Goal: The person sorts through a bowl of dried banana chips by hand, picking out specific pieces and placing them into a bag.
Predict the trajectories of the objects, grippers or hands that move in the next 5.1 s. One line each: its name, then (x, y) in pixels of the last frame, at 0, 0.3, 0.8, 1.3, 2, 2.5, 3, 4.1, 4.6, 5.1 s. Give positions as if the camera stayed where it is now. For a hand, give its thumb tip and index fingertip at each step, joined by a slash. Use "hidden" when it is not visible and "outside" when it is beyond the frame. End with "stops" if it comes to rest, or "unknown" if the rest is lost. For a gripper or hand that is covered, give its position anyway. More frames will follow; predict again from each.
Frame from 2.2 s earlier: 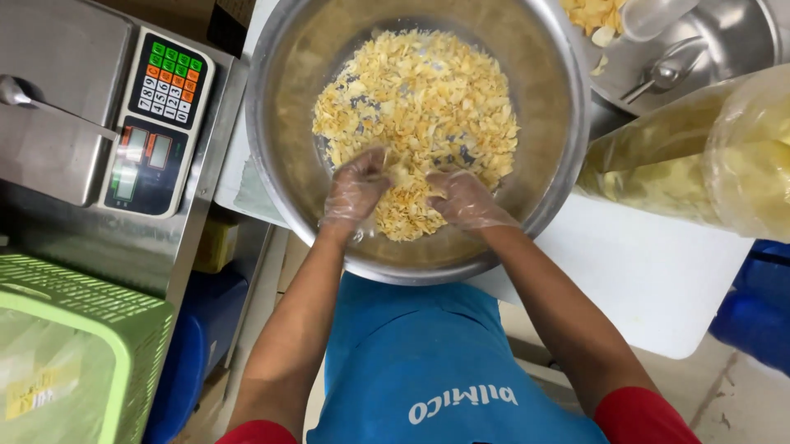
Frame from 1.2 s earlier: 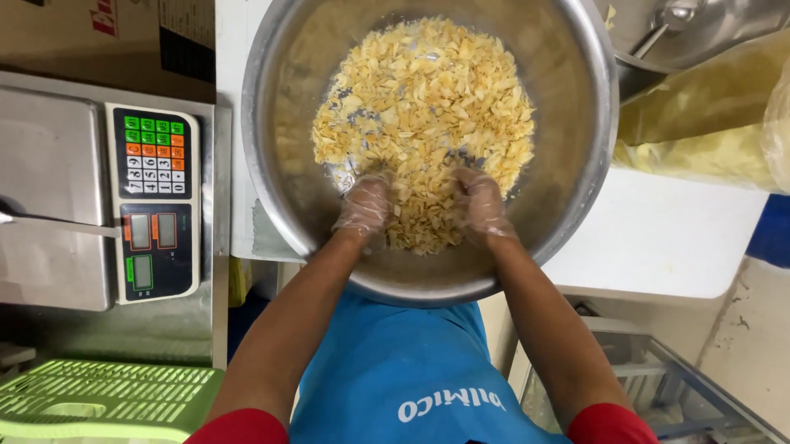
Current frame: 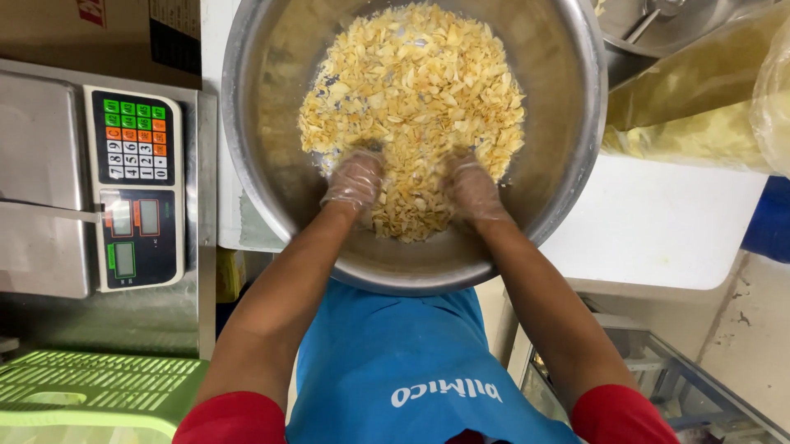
pile of dried banana chips: (412, 111) (411, 111) (415, 108) (414, 114) (414, 109) (412, 112) (413, 116) (418, 111) (433, 117) (433, 117)
large pale banana chip: hidden hidden hidden hidden hidden hidden hidden hidden (388, 160) outside
large pale banana chip: hidden hidden hidden hidden hidden hidden hidden hidden (493, 175) outside
left hand: (377, 166)/(372, 181) (366, 161)/(370, 156) (339, 156)/(332, 161) (337, 149)/(339, 165) (360, 178)/(356, 182) (366, 184)/(359, 211) (364, 187)/(366, 197) (396, 199)/(392, 209) (398, 168)/(390, 158) outside
right hand: (439, 182)/(440, 172) (421, 190)/(424, 182) (377, 222)/(366, 188) (416, 168)/(414, 159) (378, 200)/(376, 206) (437, 187)/(432, 186) (440, 197)/(444, 188) (474, 181)/(471, 156) (494, 183)/(494, 175) outside

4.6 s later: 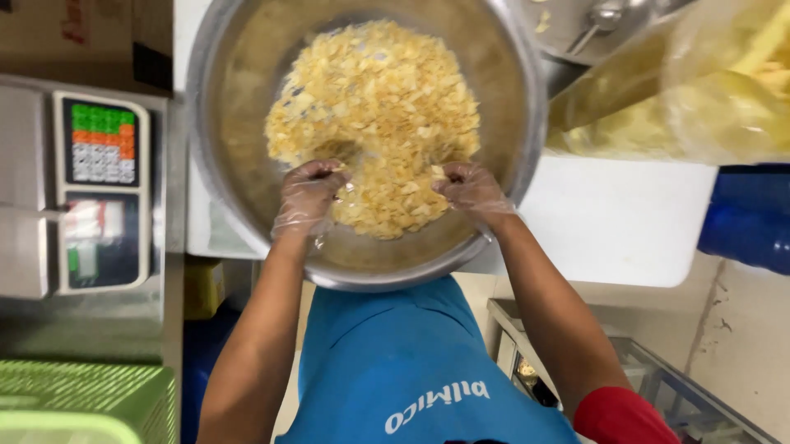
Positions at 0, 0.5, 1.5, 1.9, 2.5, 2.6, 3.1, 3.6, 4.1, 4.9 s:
large pale banana chip: (338, 168) outside hidden hidden hidden hidden hidden hidden hidden hidden
large pale banana chip: (439, 180) outside hidden hidden hidden hidden hidden hidden hidden hidden
left hand: (348, 175)/(341, 166) outside (322, 179)/(320, 177) (302, 208)/(300, 199) (346, 182)/(342, 177) (351, 170)/(348, 167) (353, 154)/(361, 162) (335, 158)/(337, 152) (328, 158)/(328, 151) (325, 154)/(324, 150)
right hand: (440, 188)/(441, 181) outside (508, 153)/(501, 131) (431, 125)/(427, 101) (404, 172)/(406, 155) (409, 177)/(410, 163) (400, 164)/(400, 128) (422, 124)/(420, 116) (399, 121)/(398, 121) (394, 130)/(393, 119)

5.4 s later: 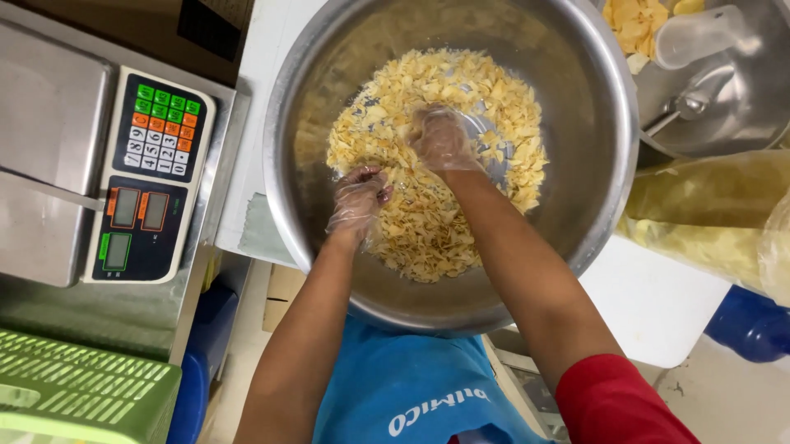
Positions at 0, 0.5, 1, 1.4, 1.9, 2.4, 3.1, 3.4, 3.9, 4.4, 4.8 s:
yellow banana chip piece: hidden (458, 160) (691, 231) hidden hidden hidden hidden hidden hidden hidden hidden
left hand: (386, 171)/(381, 166) (386, 168)/(383, 163) (570, 161)/(568, 147) outside (416, 199)/(406, 186) (396, 251)/(388, 232) (411, 201)/(402, 193) (394, 200)/(395, 172) (410, 211)/(411, 199) (401, 219)/(404, 219) (397, 211)/(395, 222)
right hand: (417, 145)/(420, 139) (449, 160)/(458, 158) (689, 236)/(699, 242) outside (653, 289)/(658, 269) (450, 247)/(457, 213) (475, 222)/(473, 216) (478, 211)/(490, 181) (489, 201)/(486, 192) (467, 248)/(467, 220) (453, 247)/(464, 215)

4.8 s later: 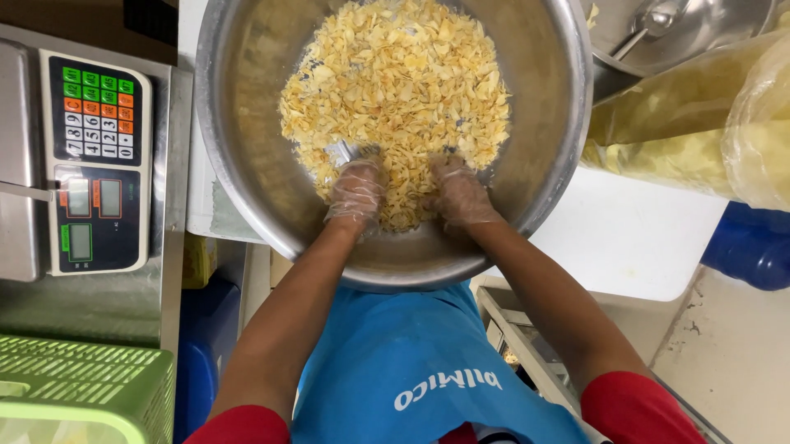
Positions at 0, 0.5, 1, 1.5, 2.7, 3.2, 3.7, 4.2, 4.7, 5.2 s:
pile of dried banana chips: (395, 106) (395, 110) (395, 110) (395, 110) (375, 106) stops
few pale banana chip pieces: hidden (471, 164) outside hidden hidden hidden hidden hidden hidden hidden
left hand: (366, 177)/(366, 188) (353, 186)/(351, 179) (350, 184)/(349, 174) (313, 175)/(316, 171) (261, 189)/(269, 189) (259, 188)/(266, 195) (265, 185)/(270, 188) (265, 195)/(271, 189) (275, 189)/(280, 191) (294, 196)/(293, 195)
right hand: (422, 203)/(429, 169) (466, 174)/(465, 157) outside (600, 122)/(601, 102) (335, 91)/(317, 82) (400, 66)/(396, 54) (406, 45)/(398, 37) (344, 50)/(347, 37) (328, 35)/(340, 11) (356, 27)/(362, 23)

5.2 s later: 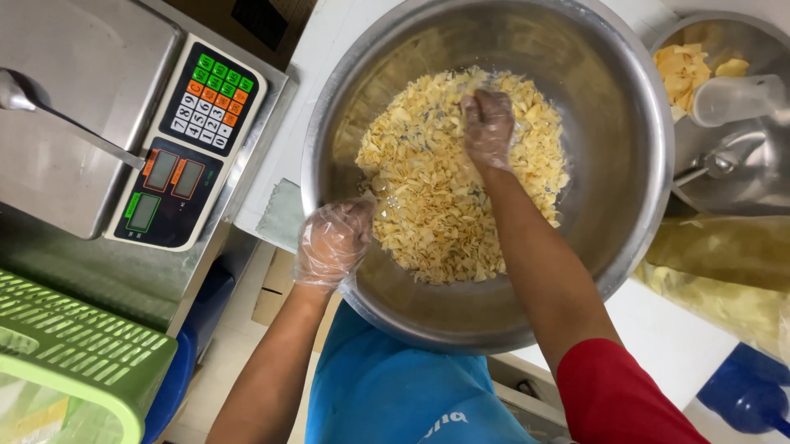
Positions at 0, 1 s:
pile of dried banana chips: (459, 175) (476, 190)
right hand: (463, 99)/(468, 97) outside

